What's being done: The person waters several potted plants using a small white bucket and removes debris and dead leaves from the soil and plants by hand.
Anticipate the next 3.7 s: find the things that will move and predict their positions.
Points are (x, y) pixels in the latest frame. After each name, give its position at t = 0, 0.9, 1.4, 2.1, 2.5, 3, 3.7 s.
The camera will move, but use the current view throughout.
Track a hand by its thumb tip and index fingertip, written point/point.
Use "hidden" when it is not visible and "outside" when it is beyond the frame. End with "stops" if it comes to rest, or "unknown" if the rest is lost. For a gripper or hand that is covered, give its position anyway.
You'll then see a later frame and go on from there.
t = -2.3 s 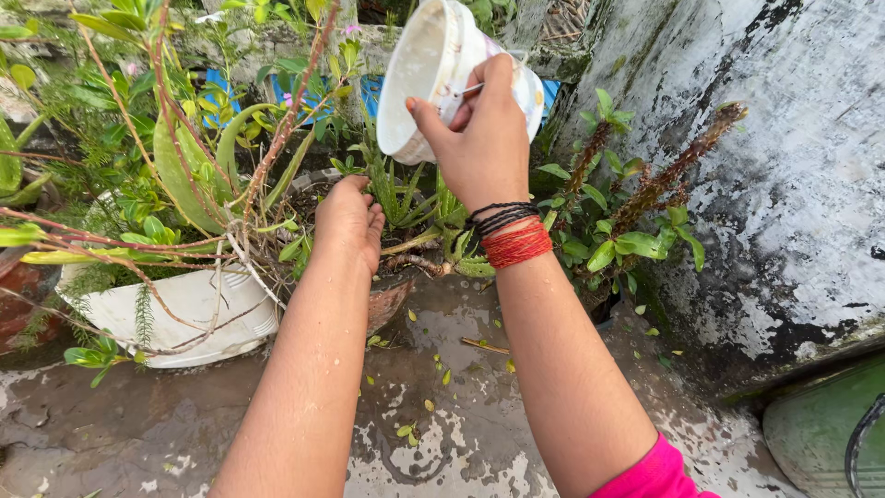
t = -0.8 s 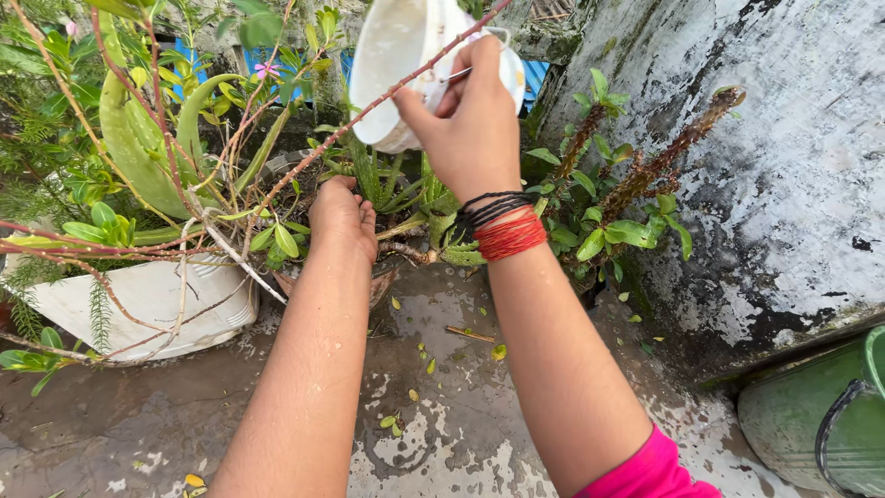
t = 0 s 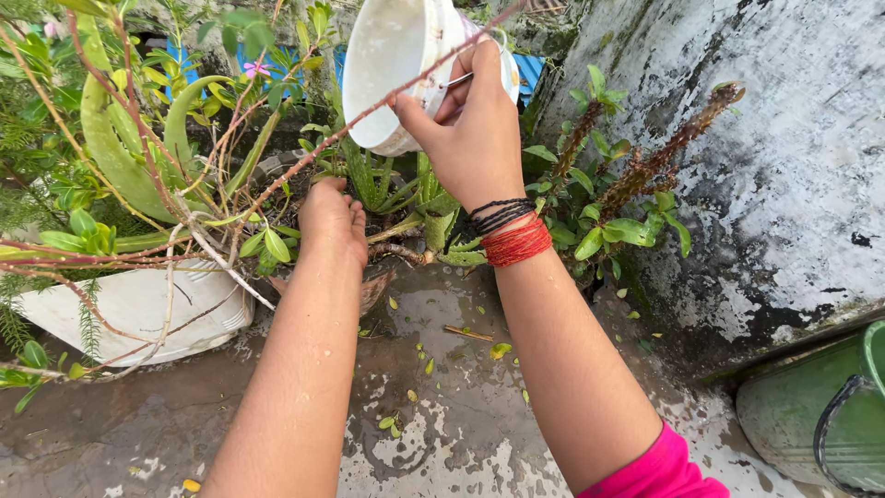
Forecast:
small white bucket: (426, 75) (415, 75) (418, 82) (441, 45) (487, 30) (432, 39) (384, 67)
left hand: (337, 178)/(343, 182) (335, 168)/(341, 172) (336, 168)/(341, 172) (342, 156)/(351, 158) (327, 133)/(334, 137) (349, 118)/(358, 119) (263, 149)/(277, 147)
right hand: (398, 102)/(457, 80) (405, 83)/(465, 69) (391, 95)/(452, 74) (415, 79)/(485, 65) (461, 67)/(528, 54) (427, 75)/(490, 60) (356, 106)/(415, 86)

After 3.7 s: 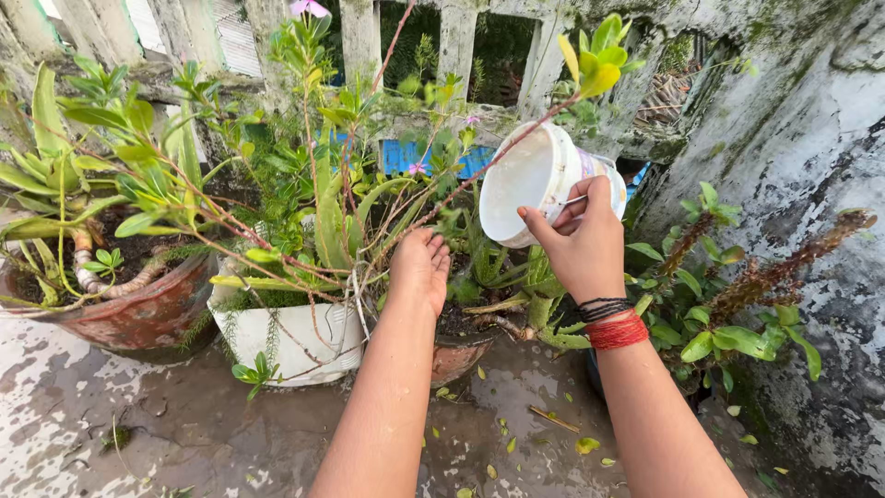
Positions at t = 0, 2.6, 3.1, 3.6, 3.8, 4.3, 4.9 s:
small white bucket: (550, 185) hidden hidden hidden (774, 252) outside (876, 260)

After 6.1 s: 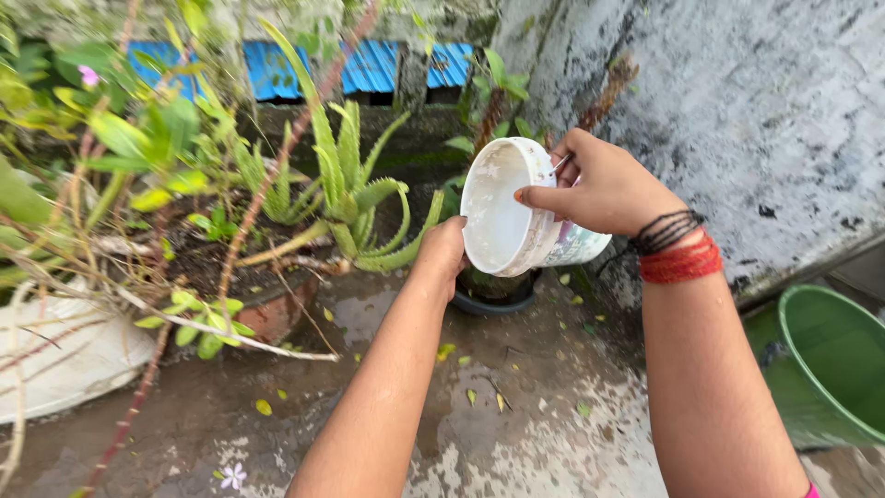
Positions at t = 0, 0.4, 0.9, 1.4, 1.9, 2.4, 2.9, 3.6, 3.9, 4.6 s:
small white bucket: (532, 210) (422, 200) (405, 276) (378, 343) (360, 323) (311, 317) stops
left hand: (464, 217)/(479, 222) (413, 215)/(409, 215) (404, 291)/(409, 297) (381, 326)/(376, 325) (405, 286)/(379, 274) (398, 288)/(386, 270) (386, 288)/(384, 272) (439, 254)/(435, 246) (447, 252)/(441, 246) (439, 249)/(435, 241)
right hand: (525, 200)/(560, 170) (501, 175)/(521, 166) (512, 248)/(507, 236) (451, 325)/(444, 312) (450, 292)/(440, 267) (449, 253)/(440, 243) (432, 256)/(441, 245) (453, 242)/(448, 237) (458, 243)/(459, 237) (457, 234)/(455, 235)

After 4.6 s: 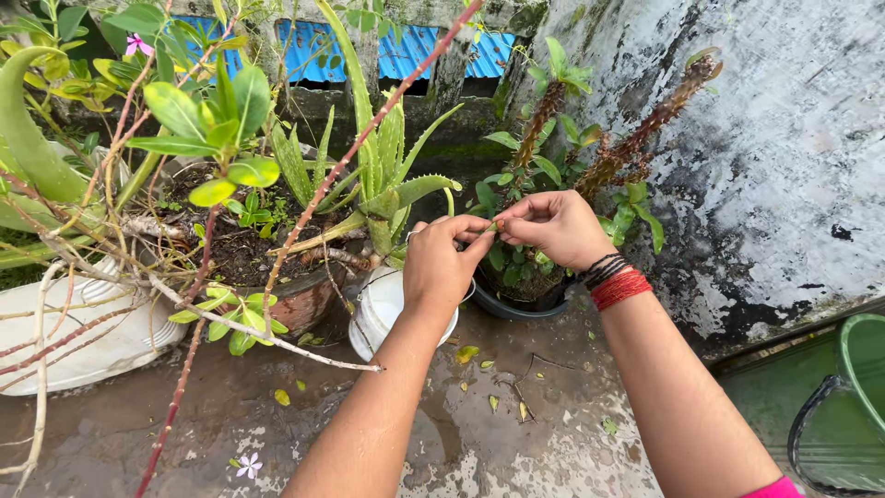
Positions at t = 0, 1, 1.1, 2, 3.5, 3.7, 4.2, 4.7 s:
left hand: (490, 237)/(484, 228) (474, 227)/(473, 212) (470, 223)/(467, 217) (463, 197)/(448, 177) (454, 198)/(455, 180) (459, 199)/(449, 181) (451, 202)/(439, 185) (429, 198)/(423, 190)
right hand: (507, 223)/(503, 223) (521, 174)/(522, 157) (521, 163)/(518, 150) (466, 188)/(457, 170) (469, 184)/(468, 164) (474, 183)/(469, 164) (514, 136)/(508, 129) (546, 142)/(537, 120)

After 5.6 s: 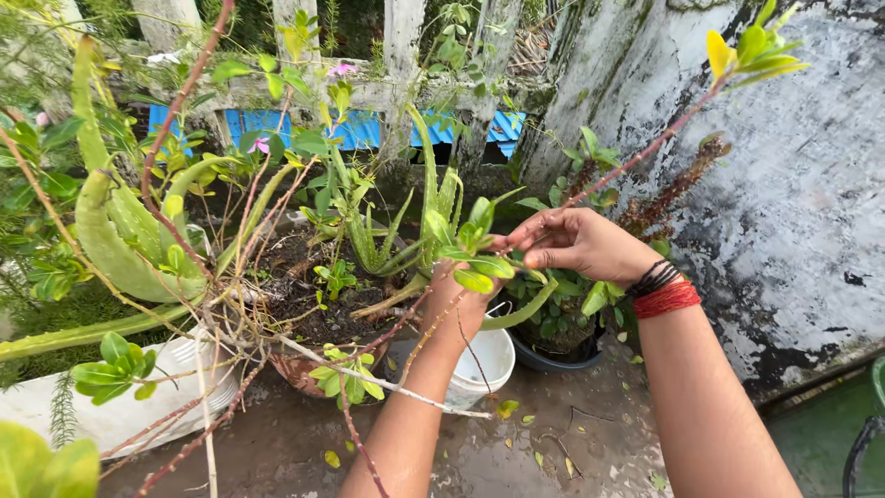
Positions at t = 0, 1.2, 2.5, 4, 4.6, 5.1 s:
small white bucket: (476, 367) (476, 367) (476, 367) (497, 363) (610, 341) (593, 234)
left hand: (507, 272)/(504, 249) (504, 250)/(500, 244) (521, 235)/(511, 227) (503, 364)/(504, 364) (604, 321)/(611, 323) (583, 258)/(598, 250)
right hand: (528, 260)/(513, 244) (537, 236)/(525, 233) (538, 218)/(535, 210) (554, 269)/(545, 258) (588, 291)/(574, 282) (615, 199)/(621, 186)

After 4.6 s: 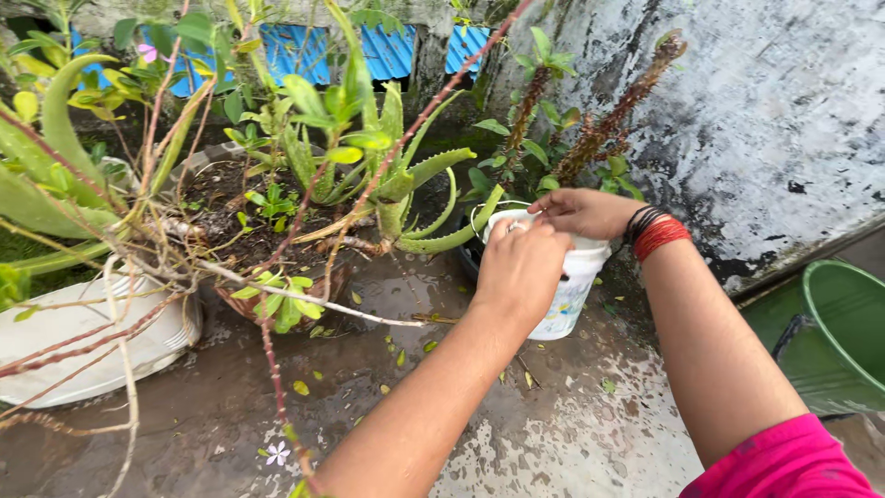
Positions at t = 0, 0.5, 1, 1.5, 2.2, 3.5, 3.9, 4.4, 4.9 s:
small white bucket: (556, 277) (534, 163) (601, 213) (735, 368) (810, 425) (810, 425) (786, 432) (788, 413) (782, 408)
large green bucket: (821, 343) (821, 343) (821, 343) (821, 343) (821, 343) outside outside outside outside
left hand: (552, 256)/(560, 257) (527, 190)/(544, 180) (563, 249)/(576, 219) (622, 373)/(626, 352) (720, 373)/(703, 363) (716, 384)/(710, 352) (690, 441)/(689, 388) (704, 403)/(701, 377) (697, 402)/(703, 368)
right hand: (541, 224)/(528, 215) (571, 122)/(578, 108) (649, 228)/(645, 222) (762, 413)/(766, 415) (845, 458)/outside (858, 469)/(877, 464) outside (873, 493)/outside outside

